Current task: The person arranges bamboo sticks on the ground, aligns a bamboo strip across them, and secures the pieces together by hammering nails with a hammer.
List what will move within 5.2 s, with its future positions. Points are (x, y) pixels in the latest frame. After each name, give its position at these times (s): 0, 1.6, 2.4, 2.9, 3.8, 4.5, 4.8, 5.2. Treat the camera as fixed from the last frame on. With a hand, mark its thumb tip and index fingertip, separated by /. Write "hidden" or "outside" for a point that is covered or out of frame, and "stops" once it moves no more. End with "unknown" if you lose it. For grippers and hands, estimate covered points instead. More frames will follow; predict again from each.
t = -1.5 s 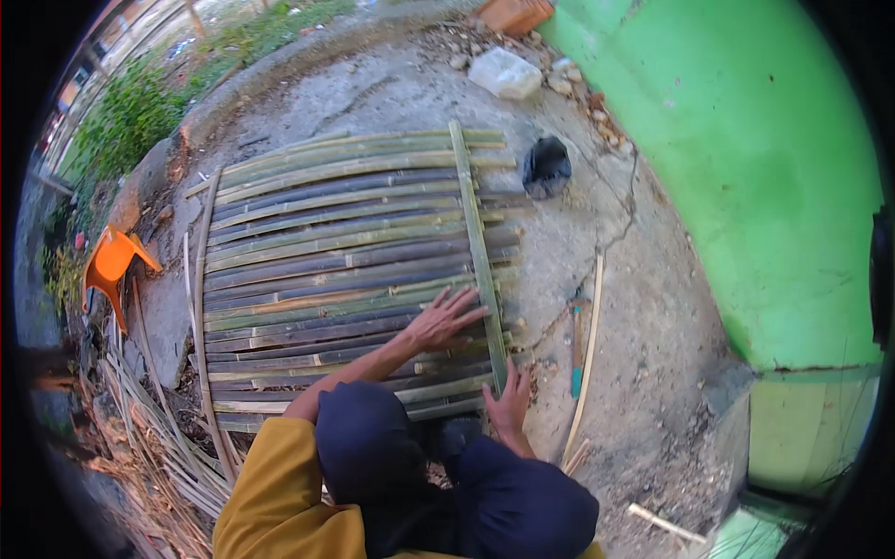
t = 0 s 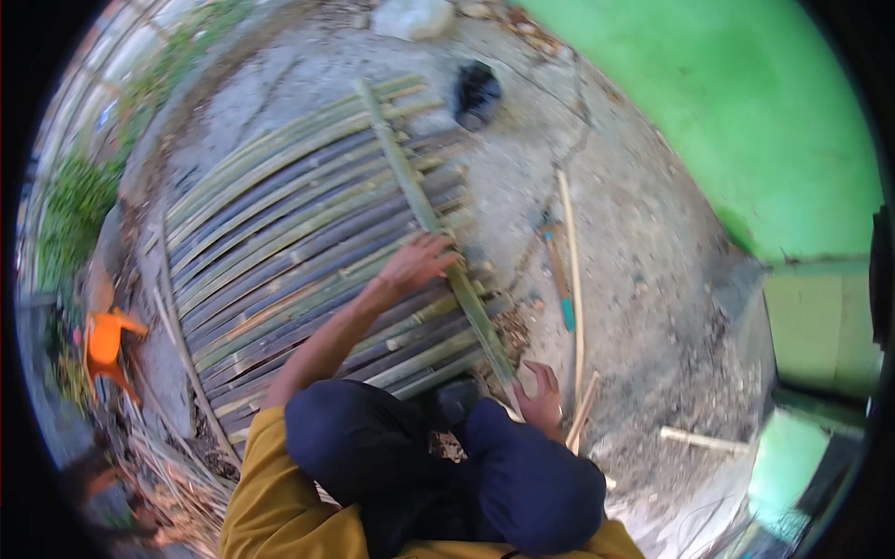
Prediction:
long green bamboo strip: (447, 260) (441, 220) (426, 219) stops
hammer with teal grip: (558, 274) (558, 274) hidden hidden (578, 267) (548, 240) (560, 235) (689, 342)
left hand: (447, 271)/(463, 254) (468, 278)/(474, 264) (252, 442)/(251, 442) (261, 475)/(255, 469) (296, 465)/(288, 461) (373, 295)/(370, 264) (371, 254)/(370, 228) (339, 366)/(365, 328)
right hand: (517, 381)/(530, 360) (509, 361)/(520, 337) (520, 288)/(527, 268) (498, 291)/(503, 271) (572, 267)/(580, 247) (545, 247)/(552, 253) (560, 253)/(571, 262) (682, 361)/(689, 364)

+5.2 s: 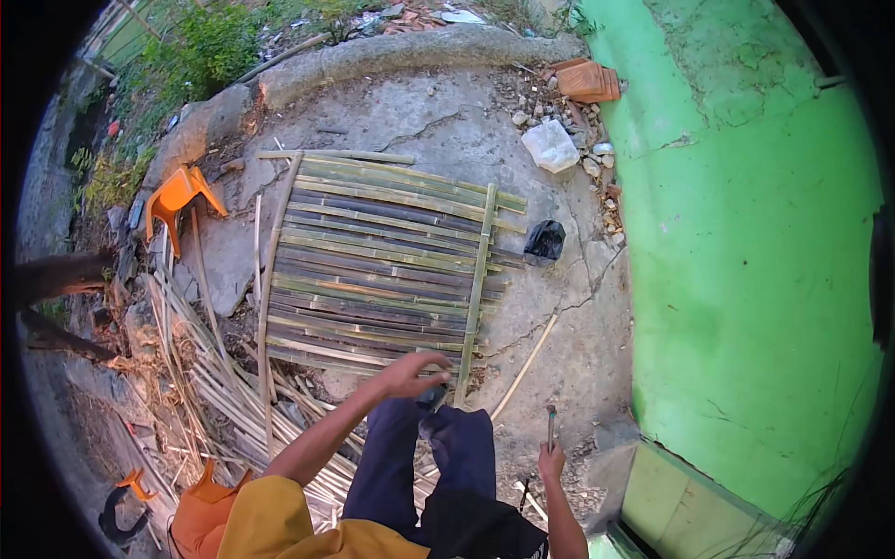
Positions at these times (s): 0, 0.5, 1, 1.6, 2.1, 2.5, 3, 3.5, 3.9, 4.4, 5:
long green bamboo strip: (475, 300) (475, 300) (475, 300) (475, 300) (475, 300) (475, 300) (475, 300) (475, 300) (475, 300) (471, 258) (475, 246)
hammer with teal grip: (550, 430) (578, 465) (576, 495) (565, 445) (573, 401) (583, 365) (570, 305) (546, 291) (531, 267) stops
left hand: (446, 376)/(451, 365) outside outside (532, 477)/(500, 503) (561, 355)/(508, 453) (580, 361)/(519, 442) (530, 297)/(517, 348) (466, 274)/(454, 294) (479, 204)/(473, 203) (463, 200)/(459, 183) (478, 199)/(478, 186)
right hand: (543, 437)/(547, 442) (569, 469)/(576, 470) (565, 493)/(570, 495) (551, 463)/(556, 468) (554, 435)/(557, 442) (559, 398)/(561, 407) (558, 336)/(562, 341) (538, 312)/(545, 314) (502, 270)/(515, 266) (465, 265)/(478, 248) (467, 263)/(478, 250)

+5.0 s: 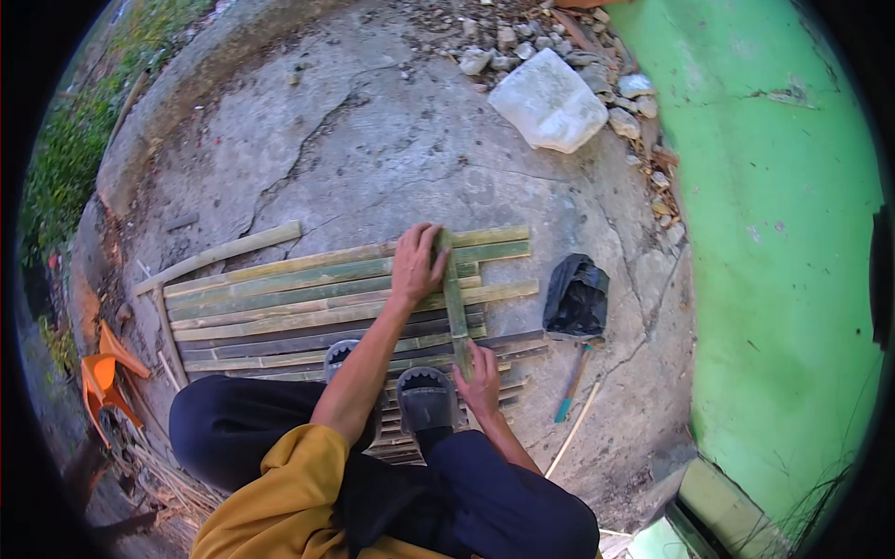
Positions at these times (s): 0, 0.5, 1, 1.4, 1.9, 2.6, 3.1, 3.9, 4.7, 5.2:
long green bamboo strip: (463, 355) (465, 358) (464, 351) (464, 347) (461, 351) (443, 383) (443, 385) (440, 362) (459, 347) (462, 352)
small metal nail: hidden hidden hidden hidden hidden hidden hidden hidden (478, 254) (449, 244)
left hand: (447, 248)/(439, 223) (447, 246)/(438, 221) (447, 243)/(439, 219) (445, 240)/(437, 218) (444, 240)/(440, 218) (424, 225)/(426, 202) (416, 212)/(425, 191) (422, 225)/(428, 206) (443, 252)/(429, 215) (448, 256)/(437, 222)
right hand: (458, 362)/(471, 338) (570, 289)/(575, 280) (566, 280)/(576, 269) (562, 273)/(566, 272) (564, 272)/(567, 270) (496, 484)/(499, 479) (475, 488)/(491, 485) (483, 489)/(497, 484) (482, 250)/(480, 240) (450, 238)/(451, 237)

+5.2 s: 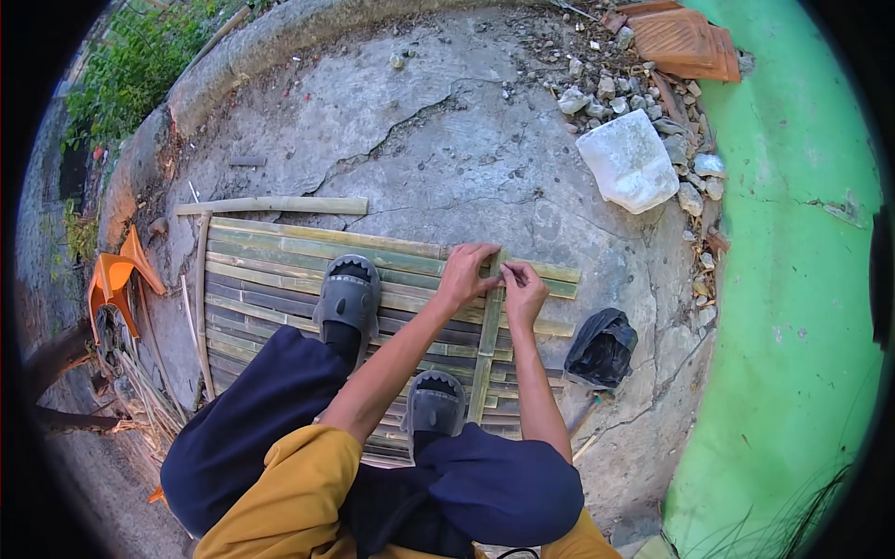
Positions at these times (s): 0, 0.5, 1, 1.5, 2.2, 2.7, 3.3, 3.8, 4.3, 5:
hammer with teal grip: (583, 415) (583, 415) (583, 415) (583, 415) (591, 411) (589, 435) (513, 295) (526, 301) (514, 299) (524, 299)
left hand: (497, 278)/(497, 244) (492, 269)/(495, 247) (493, 265)/(495, 256) (494, 264)/(495, 255) (498, 261)/(492, 255) (497, 261)/(488, 255) (502, 261)/(492, 256) stops
right hand: (505, 262)/(506, 261) (501, 264)/(505, 262) (500, 263)/(505, 258) (501, 263)/(504, 260) (595, 397)/(606, 397) (599, 423)/(602, 420) (510, 299)/(518, 288) (516, 304)/(528, 288) (507, 303)/(516, 290) (516, 300)/(523, 293)

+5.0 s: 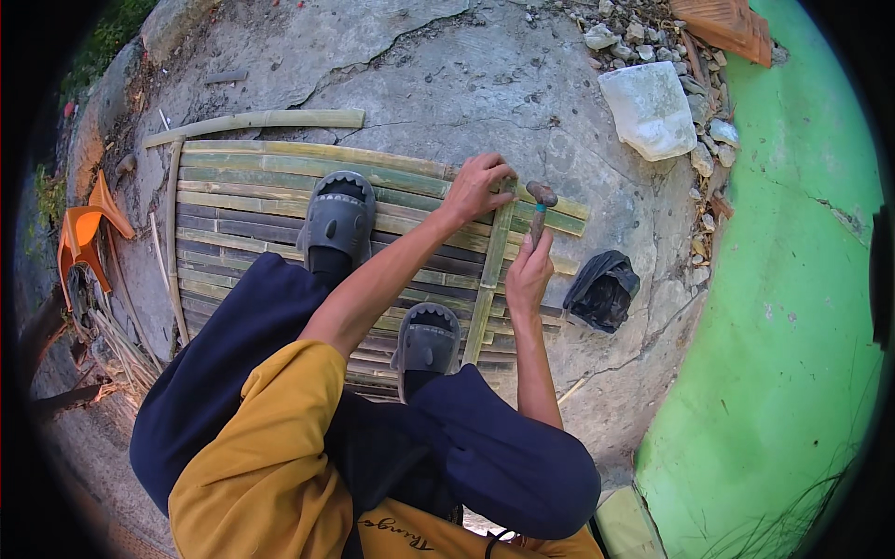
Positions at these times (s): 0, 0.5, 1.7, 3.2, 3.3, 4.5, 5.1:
hammer with teal grip: (536, 232) (524, 230) (511, 271) (525, 228) (525, 227) (550, 239) (527, 183)
left hand: (514, 193)/(512, 176) (509, 206)/(509, 170) (505, 214)/(502, 172) (509, 214)/(508, 172) (508, 214)/(506, 172) (510, 214)/(509, 170) (511, 224)/(490, 181)
right hand: (529, 233)/(535, 225) (519, 233)/(526, 221) (481, 275)/(508, 269) (523, 234)/(531, 220) (522, 234)/(529, 220) (544, 242)/(551, 230) (510, 189)/(526, 178)

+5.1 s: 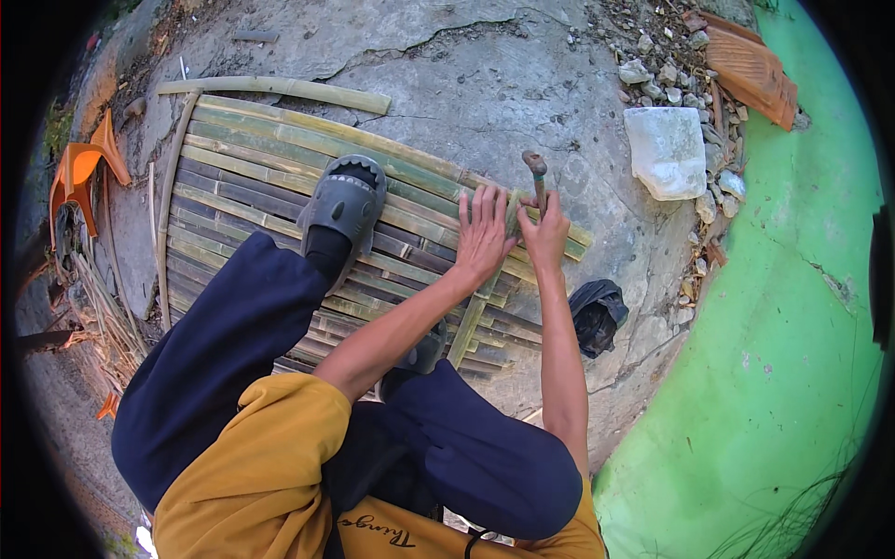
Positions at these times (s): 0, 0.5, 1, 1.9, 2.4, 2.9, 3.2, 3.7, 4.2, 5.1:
hammer with teal grip: (541, 200) (543, 191) (546, 187) (542, 244) (550, 246) (553, 251) (558, 255) (551, 247) (555, 249) (541, 210)
left hand: (514, 236)/(501, 191) (509, 251)/(500, 222) (520, 225)/(500, 181) (521, 269)/(523, 223) (520, 269)/(520, 223) (523, 270)/(524, 229) (520, 269)/(517, 242) (520, 269)/(512, 243) (515, 265)/(513, 238) (506, 269)/(509, 223)
right hand: (520, 202)/(537, 194) (524, 196)/(539, 189) (524, 196)/(540, 188) (538, 246)/(543, 234) (542, 239)/(544, 235) (545, 241)/(547, 236) (540, 240)/(545, 240) (543, 242)/(546, 239) (539, 231)/(550, 236) (531, 207)/(541, 202)

